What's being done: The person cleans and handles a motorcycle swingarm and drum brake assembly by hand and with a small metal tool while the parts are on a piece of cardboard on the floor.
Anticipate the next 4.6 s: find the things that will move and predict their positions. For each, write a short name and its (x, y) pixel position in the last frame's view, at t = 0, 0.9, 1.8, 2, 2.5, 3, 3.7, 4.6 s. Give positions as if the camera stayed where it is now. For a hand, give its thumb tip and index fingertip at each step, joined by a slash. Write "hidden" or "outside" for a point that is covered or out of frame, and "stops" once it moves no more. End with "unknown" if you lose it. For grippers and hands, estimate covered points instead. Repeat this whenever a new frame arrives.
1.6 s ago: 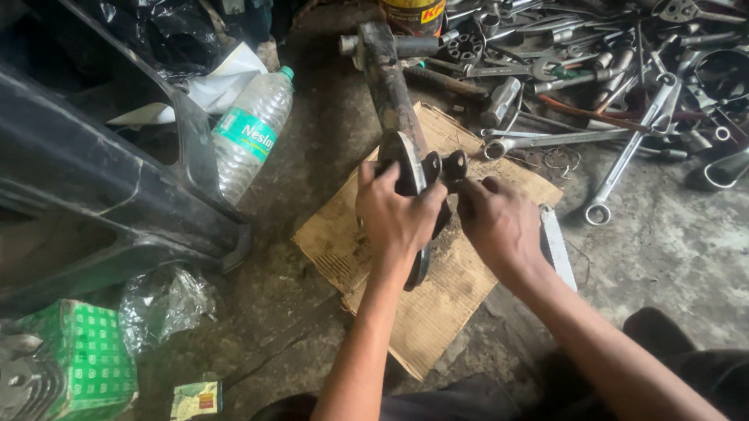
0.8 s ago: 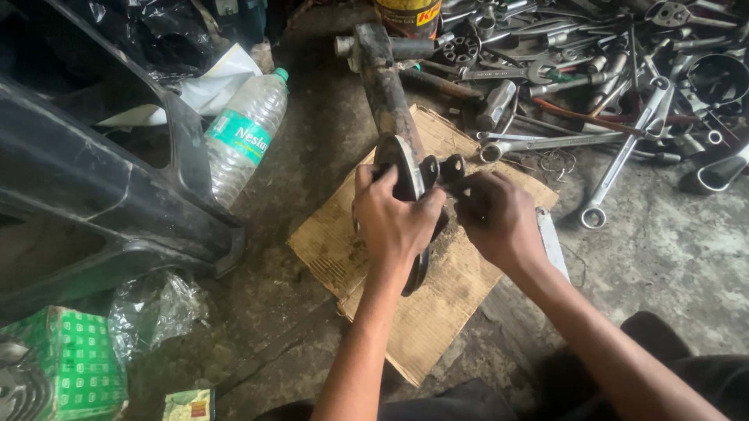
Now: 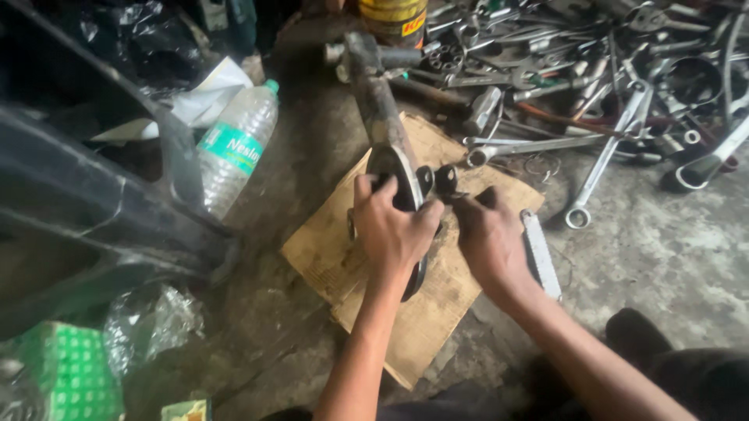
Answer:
flat silver metal blade: (541, 255) (537, 245) (472, 219) (468, 222) (455, 230) (468, 218) (446, 222) (453, 222)
dark metal scraper tool: (452, 200) (517, 310) stops
left hand: (437, 197)/(406, 192) (427, 200)/(409, 201) (430, 193)/(400, 198) (424, 195)/(406, 201) (421, 198)/(406, 200) (422, 193)/(407, 199) (432, 198)/(406, 193) (430, 196)/(412, 197)
right hand: (464, 216)/(448, 198) (497, 284)/(493, 278) (465, 228)/(454, 208) (461, 224)/(451, 205) (449, 240)/(434, 223) (461, 224)/(448, 203) (443, 231)/(446, 210) (442, 227)/(438, 205)

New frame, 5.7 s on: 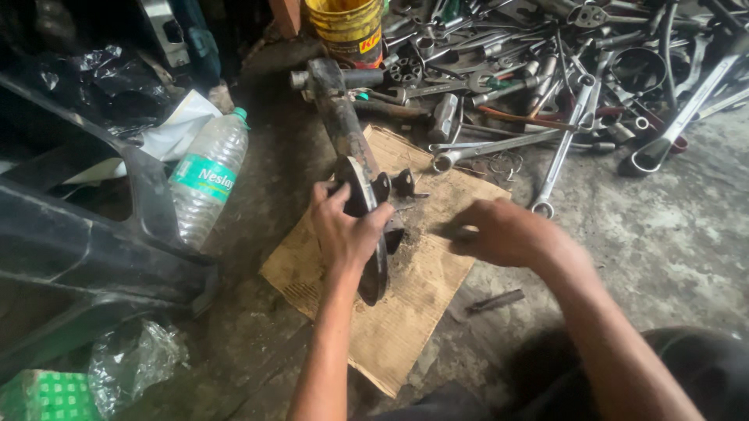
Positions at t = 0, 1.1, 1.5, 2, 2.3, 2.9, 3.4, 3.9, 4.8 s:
flat silver metal blade: (459, 233) (504, 241) stops
dark metal scraper tool: (496, 302) (408, 193) (420, 211) (404, 198) (405, 200) (404, 198) (405, 202) (414, 212) (391, 205)
left hand: (387, 208)/(374, 206) (391, 206)/(376, 201) (394, 211)/(369, 194) (369, 190)/(369, 194) (365, 192)/(364, 193) (361, 200)/(360, 190) (359, 198)/(358, 187) (359, 196)/(357, 187) (352, 198)/(347, 187)
right hand: (447, 241)/(438, 228) (418, 204)/(419, 191) (428, 217)/(418, 209) (404, 216)/(396, 201) (409, 217)/(395, 198) (411, 207)/(403, 187) (404, 207)/(399, 190) (409, 213)/(399, 197) (410, 223)/(391, 186)

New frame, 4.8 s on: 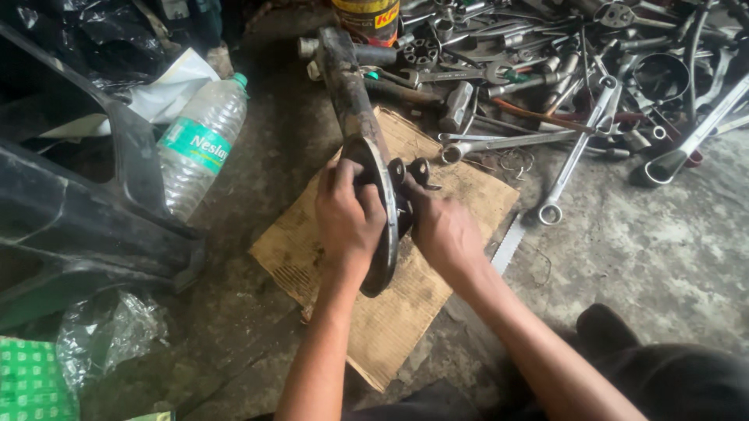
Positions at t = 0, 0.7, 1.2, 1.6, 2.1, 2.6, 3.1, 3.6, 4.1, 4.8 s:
swingarm with drum brake plate: (365, 143) (370, 144) (382, 150) (367, 152) (378, 148) (379, 152) (381, 151) (372, 142) (380, 147) (382, 145)
dark metal scraper tool: (405, 194) (416, 197) (435, 202) (419, 209) (430, 208) (423, 203) (427, 202) (422, 202) (432, 201) (426, 194)
left hand: (364, 183)/(360, 170) (370, 180)/(369, 174) (372, 184)/(371, 177) (368, 189)/(363, 180) (373, 185)/(366, 173) stops
right hand: (420, 215)/(404, 174) (418, 207)/(403, 173) (425, 190)/(411, 171) (429, 207)/(406, 183) (434, 214)/(413, 180) (428, 212)/(410, 174) (426, 203)/(412, 169) (420, 203)/(409, 177) (426, 213)/(416, 169) (431, 206)/(419, 177)

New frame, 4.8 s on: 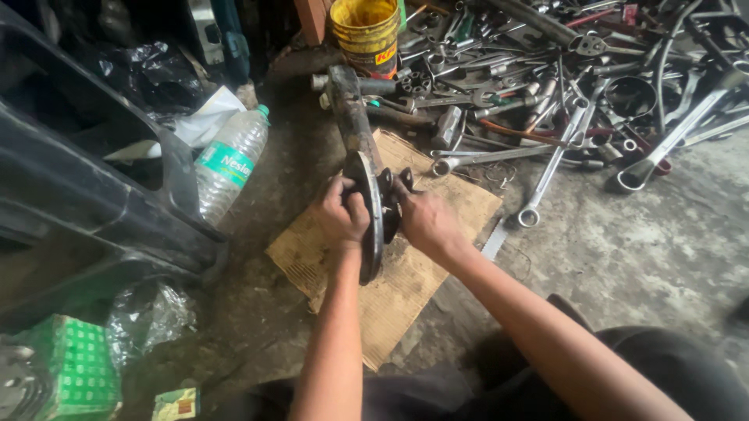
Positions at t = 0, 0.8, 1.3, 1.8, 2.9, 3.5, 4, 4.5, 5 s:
swingarm with drum brake plate: (362, 157) (356, 155) (360, 155) (353, 153) (365, 158) (313, 164) (313, 140) (343, 127) (356, 130)
dark metal scraper tool: (398, 195) (427, 211) (409, 198) (480, 223) (488, 257) stops
left hand: (353, 192)/(353, 183) (353, 191)/(351, 183) (354, 188)/(352, 182) (355, 190)/(355, 185) (379, 145)/(374, 162) (315, 140)/(297, 141) (349, 124)/(261, 83) (383, 132)/(311, 87) (389, 133)/(326, 89)
right hand: (410, 211)/(400, 186) (439, 209)/(441, 205) (438, 212)/(407, 187) (451, 233)/(453, 234) (375, 210)/(410, 177) (407, 235)/(403, 160) (377, 239)/(402, 172) (383, 236)/(403, 178) (379, 242)/(401, 185)

